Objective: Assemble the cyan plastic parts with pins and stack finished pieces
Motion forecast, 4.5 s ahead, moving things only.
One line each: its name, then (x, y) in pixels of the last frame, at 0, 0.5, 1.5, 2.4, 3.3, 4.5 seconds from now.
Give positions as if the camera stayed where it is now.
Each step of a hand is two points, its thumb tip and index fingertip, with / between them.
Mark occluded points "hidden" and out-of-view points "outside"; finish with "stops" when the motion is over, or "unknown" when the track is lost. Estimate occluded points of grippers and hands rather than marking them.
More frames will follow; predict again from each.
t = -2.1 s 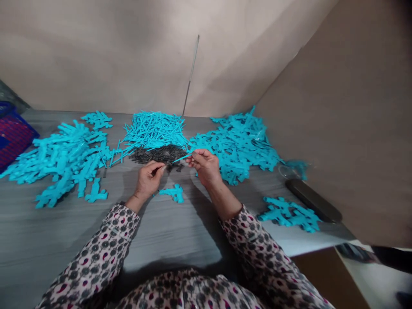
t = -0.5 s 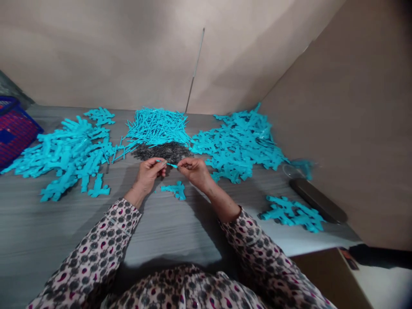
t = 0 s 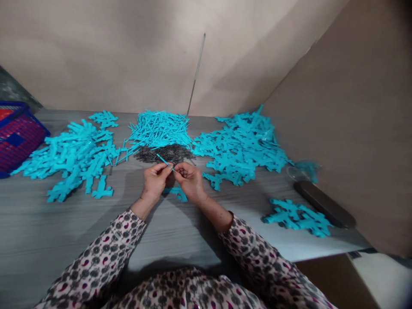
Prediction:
thin cyan plastic rod: (165, 162) (176, 180) (177, 182) (174, 188) stops
left hand: (174, 167)/(172, 166) (177, 189)/(170, 194) (170, 182)/(172, 185) (164, 188)/(167, 187) (164, 190)/(171, 189) (166, 191)/(173, 188)
right hand: (172, 172)/(174, 174) (182, 173)/(179, 176) (191, 184)/(188, 189) (188, 186)/(184, 190) (188, 187)/(185, 192) (189, 187)/(187, 193)

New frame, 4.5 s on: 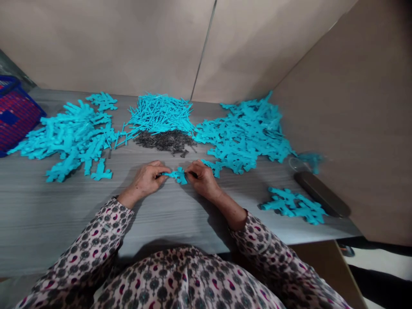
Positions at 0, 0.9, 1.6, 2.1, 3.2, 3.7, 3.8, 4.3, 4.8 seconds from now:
right hand: (189, 172)/(186, 179) (187, 171)/(186, 178) (187, 171)/(187, 178) (186, 169)/(184, 174) (188, 168)/(187, 172) (186, 168)/(185, 170) (186, 167)/(184, 170) (187, 167)/(184, 169) (186, 168)/(184, 173)

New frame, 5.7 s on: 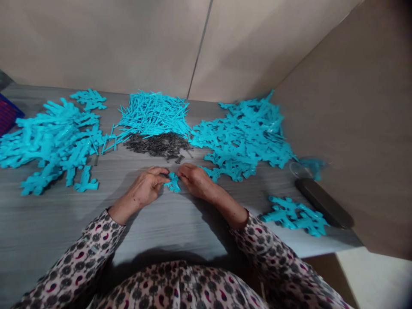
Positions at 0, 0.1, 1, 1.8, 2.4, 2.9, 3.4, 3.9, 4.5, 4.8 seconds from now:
left hand: (159, 182)/(172, 184) (159, 182)/(172, 184) (161, 182)/(172, 185) (163, 181)/(173, 184) (162, 182)/(173, 185) (161, 182)/(173, 185) (162, 181)/(173, 184) (162, 180)/(172, 183) (159, 180)/(164, 181) (158, 179)/(162, 180)
right hand: (182, 176)/(177, 179) (183, 176)/(178, 178) (182, 175)/(180, 180) (182, 177)/(177, 180) (182, 177)/(180, 183) (181, 176)/(178, 181) (188, 176)/(179, 177) (179, 182)/(168, 184) (175, 184)/(171, 187) (175, 184)/(170, 186)

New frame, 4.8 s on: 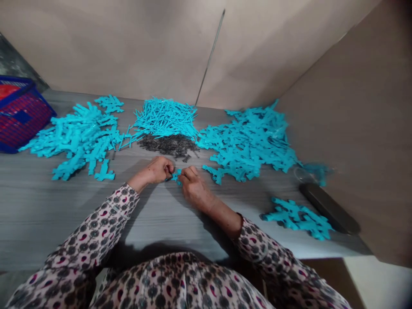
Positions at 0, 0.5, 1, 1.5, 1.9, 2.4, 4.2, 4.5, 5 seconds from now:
cyan toy gun shell half, cover: (104, 173) (104, 173) (104, 173) (104, 173) (104, 173) (104, 173) (149, 179) (180, 173) (178, 173)
left hand: (167, 175)/(170, 176) (167, 174)/(168, 174) (165, 175)/(166, 177) (165, 172)/(166, 174) (169, 174)/(170, 174) (169, 173)/(171, 174) (143, 185)/(146, 168) (176, 177)/(179, 172) (169, 175)/(174, 176)
right hand: (182, 180)/(178, 182) (178, 182)/(175, 180) (173, 185)/(174, 181) (172, 186)/(174, 184) (175, 184)/(175, 184) (175, 184)/(175, 184) (190, 170)/(187, 170) (186, 174)/(186, 169) (183, 173)/(185, 170)

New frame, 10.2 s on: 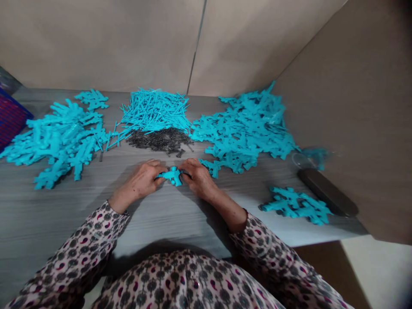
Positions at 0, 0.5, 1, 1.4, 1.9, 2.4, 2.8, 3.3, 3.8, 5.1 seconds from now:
right hand: (182, 174)/(175, 172) (186, 174)/(179, 173) (184, 174)/(179, 174) (184, 174)/(179, 174) (183, 174)/(178, 173) (189, 175)/(176, 172) (188, 186)/(173, 177) (186, 189)/(173, 179) (185, 188)/(171, 177) (180, 183)/(170, 178)

